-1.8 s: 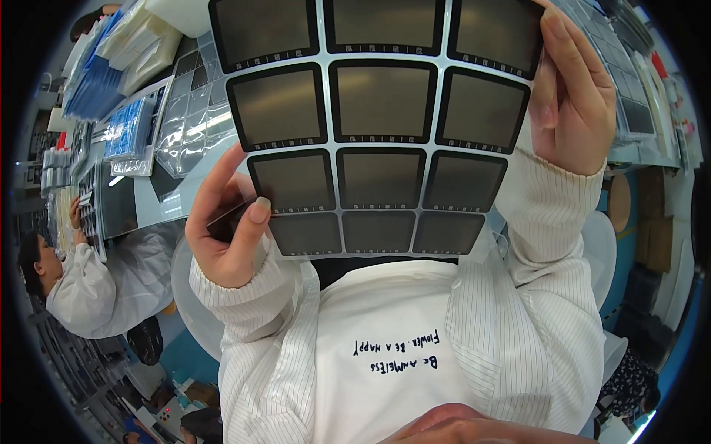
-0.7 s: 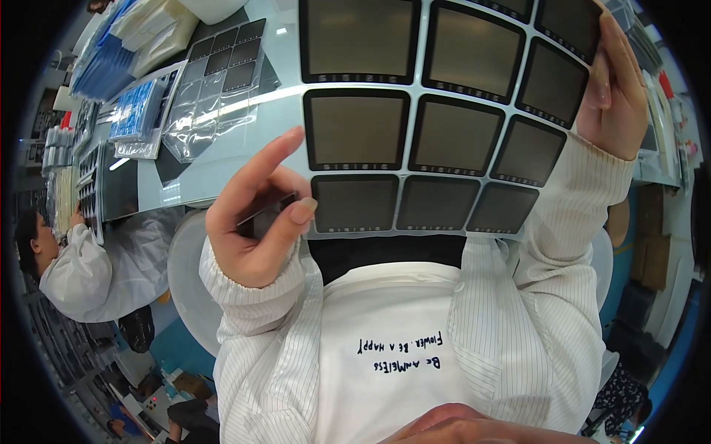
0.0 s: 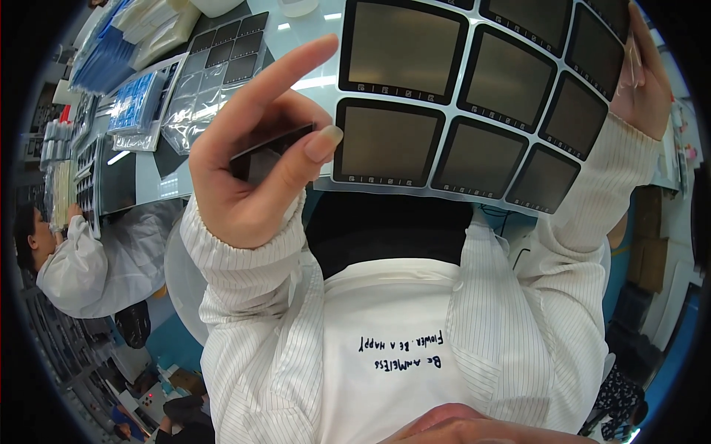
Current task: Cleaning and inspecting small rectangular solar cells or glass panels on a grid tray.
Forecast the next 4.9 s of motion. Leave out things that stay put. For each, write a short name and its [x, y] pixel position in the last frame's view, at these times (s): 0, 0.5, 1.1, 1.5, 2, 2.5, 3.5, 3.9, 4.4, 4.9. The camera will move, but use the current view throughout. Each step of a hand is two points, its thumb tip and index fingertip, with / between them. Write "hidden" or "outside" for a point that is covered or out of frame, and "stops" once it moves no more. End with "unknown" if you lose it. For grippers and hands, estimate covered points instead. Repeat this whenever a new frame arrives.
clear sheet with full grid of dark panels: [520, 17] [466, 19] [405, 15] [380, 11] [387, 86] [395, 99] [399, 95] [401, 87] [402, 94] [404, 96]
small dark glass panel: [270, 152] [227, 160] [203, 167] [194, 161] [276, 173] [355, 154] [381, 127] [275, 233] hidden hidden
small dark glass panel: [574, 114] [546, 105] [509, 102] [494, 88] [436, 125] [427, 134] [404, 131] [297, 231] hidden hidden
left hand: [324, 144]/[313, 46] [273, 143]/[261, 65] [244, 153]/[230, 79] [231, 148]/[217, 78] [306, 169]/[304, 125] [392, 165]/[384, 140] [400, 120]/[392, 123] [275, 221]/[294, 211] [230, 163]/[240, 161] [257, 169]/[270, 170]

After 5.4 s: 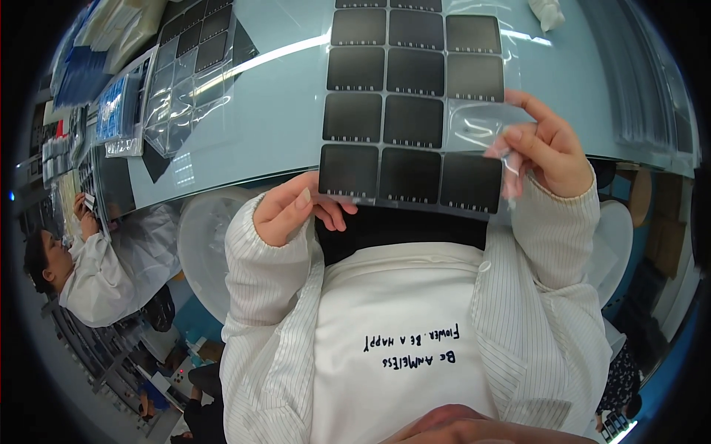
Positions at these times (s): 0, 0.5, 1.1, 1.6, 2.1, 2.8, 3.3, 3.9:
clear sheet with full grid of dark panels: [416, 72] [418, 128] [415, 109] [399, 54] [400, 47] stops
clear film with a few spare panels: [187, 69] [187, 69] [187, 69] [187, 69] [191, 65] [128, 148] [285, 299] [319, 304]
small dark glass panel: [171, 29] [171, 29] [171, 29] [171, 29] [171, 29] hidden [156, 95] [405, 254]
small dark glass panel: [211, 52] [211, 52] [211, 52] [211, 52] [211, 52] [164, 146] [304, 326] [351, 338]
left hand: [306, 191]/[346, 186] [334, 230]/[328, 244] [323, 222]/[333, 176] [283, 155]/[270, 116] [179, 76]/[147, 86] [74, 186]/[97, 125] [194, 327]/[262, 109] [224, 377]/[325, 104]
right hand: [519, 125]/[499, 93] [519, 190]/[505, 123] [524, 167]/[516, 94] [502, 97]/[511, 50] [528, 105]/[536, 75] [512, 129]/[513, 98] [403, 210]/[415, 96] [395, 230]/[405, 112]

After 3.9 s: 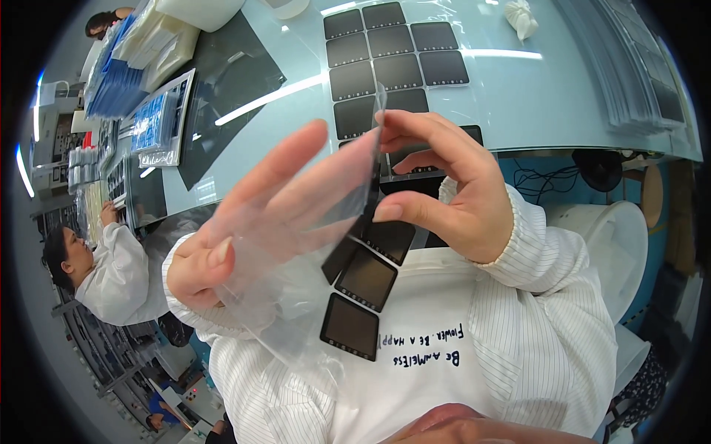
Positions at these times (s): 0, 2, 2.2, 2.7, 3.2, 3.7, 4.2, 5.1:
clear film with a few spare panels: [311, 261] [220, 189] [218, 197] [243, 184] [251, 167] [305, 161] [299, 158] [300, 155]
small dark glass panel: [391, 231] [472, 108] [456, 111] [448, 99] stops
small dark glass panel: [350, 326] [235, 202] [254, 224] [290, 207] [307, 173] [384, 178] [397, 173] [424, 183]
left hand: [215, 256]/[314, 101] [149, 211]/[206, 191] [117, 195]/[187, 163] [134, 163]/[215, 119] [139, 147]/[218, 95] [178, 149]/[268, 76] [193, 133]/[272, 71] [307, 194]/[253, 85]
right hand: [383, 212]/[385, 115] [471, 134]/[467, 80] [467, 126]/[463, 89] [455, 116]/[456, 96] [445, 156]/[444, 107] [384, 234]/[390, 109] [382, 211]/[384, 102] [402, 255]/[378, 148]

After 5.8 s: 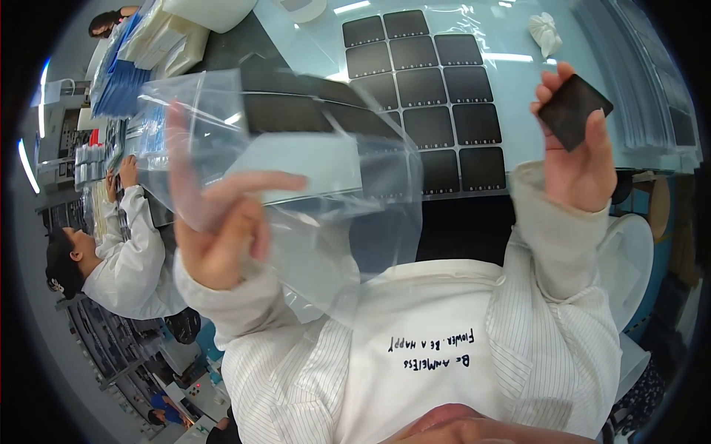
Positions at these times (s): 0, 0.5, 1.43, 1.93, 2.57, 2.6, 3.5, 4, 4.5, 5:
clear film with a few spare panels: [294, 172] [220, 88] [232, 100] stops
small dark glass panel: [574, 111] [537, 96] [449, 17] stops
crumpled white wiping cloth: [543, 33] [543, 33] [543, 33] [543, 33] [547, 30] [543, 29] [424, 159] [394, 151] [389, 65] [348, 43]
left hand: [260, 205]/[196, 113] [183, 89]/[140, 82] [346, 127]/[358, 96] [347, 130]/[355, 88] [343, 127]/[355, 85] [343, 127]/[355, 85] [336, 127]/[348, 88] [345, 127]/[339, 78] [349, 126]/[336, 79] [315, 122]/[317, 106]
right hand: [582, 119]/[560, 71] [529, 123]/[534, 60] [452, 27]/[455, 12] [460, 37]/[456, 18] [547, 36]/[554, 24] [543, 36]/[549, 24] [451, 160]/[442, 134] [427, 141]/[406, 117] [425, 77]/[405, 55] [367, 47]/[361, 23]

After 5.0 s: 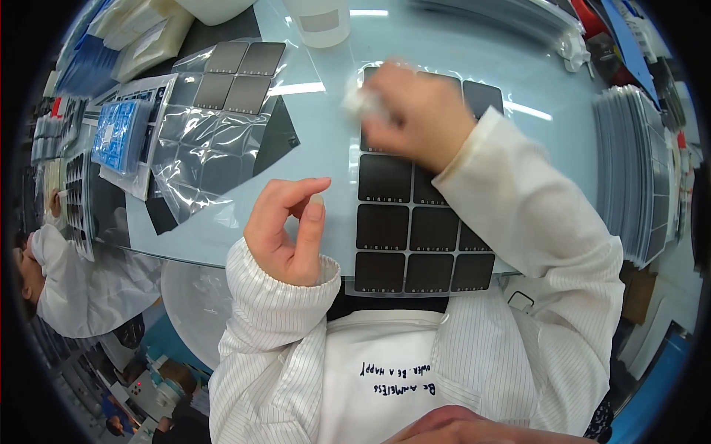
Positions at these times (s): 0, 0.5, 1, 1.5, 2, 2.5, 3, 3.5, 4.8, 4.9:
crumpled white wiping cloth: [364, 98] [440, 56] [392, 157] [343, 245] [373, 209] [464, 191] [484, 227] [505, 242] [518, 145] [448, 186]
left hand: [316, 202]/[319, 181] [333, 199]/[339, 187] [326, 181]/[332, 170] [317, 170]/[324, 155] [311, 168]/[289, 128] [328, 171]/[334, 152] [326, 171]/[335, 154] [329, 173]/[337, 157] [331, 193]/[338, 181] [330, 195]/[337, 183]
right hand: [383, 106]/[384, 74] [422, 89]/[427, 62] [419, 169]/[424, 142] [364, 232]/[361, 202] [379, 212]/[379, 179] [448, 199]/[462, 173] [468, 229]/[488, 207] [490, 241]/[506, 221] [497, 155]/[502, 130] [457, 200]/[460, 172]

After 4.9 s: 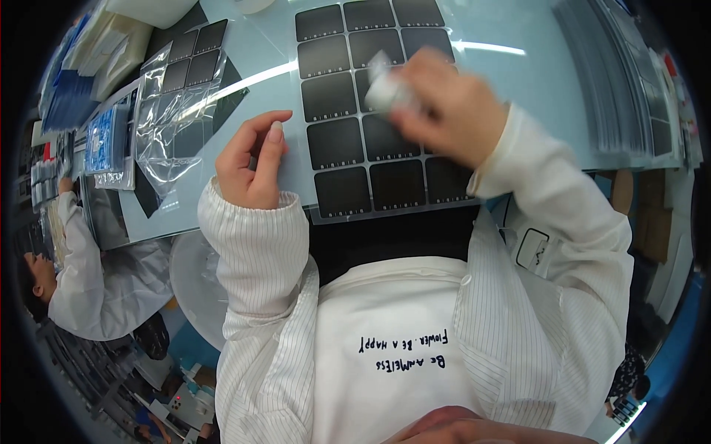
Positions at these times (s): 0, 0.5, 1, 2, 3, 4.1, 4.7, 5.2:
clear sheet with full grid of dark panels: [380, 89] [380, 89] [380, 89] [380, 89] [382, 92] hidden [640, 70] [672, 103]
crumpled white wiping cloth: [389, 89] [341, 90] [317, 91] [500, 15] stops
right hand: [413, 110]/[407, 79] [375, 105]/[361, 75] [352, 94]/[335, 67] [511, 30]/[522, 14] [422, 201]/[413, 217] [689, 190]/[684, 186] [677, 146]/[672, 149] outside

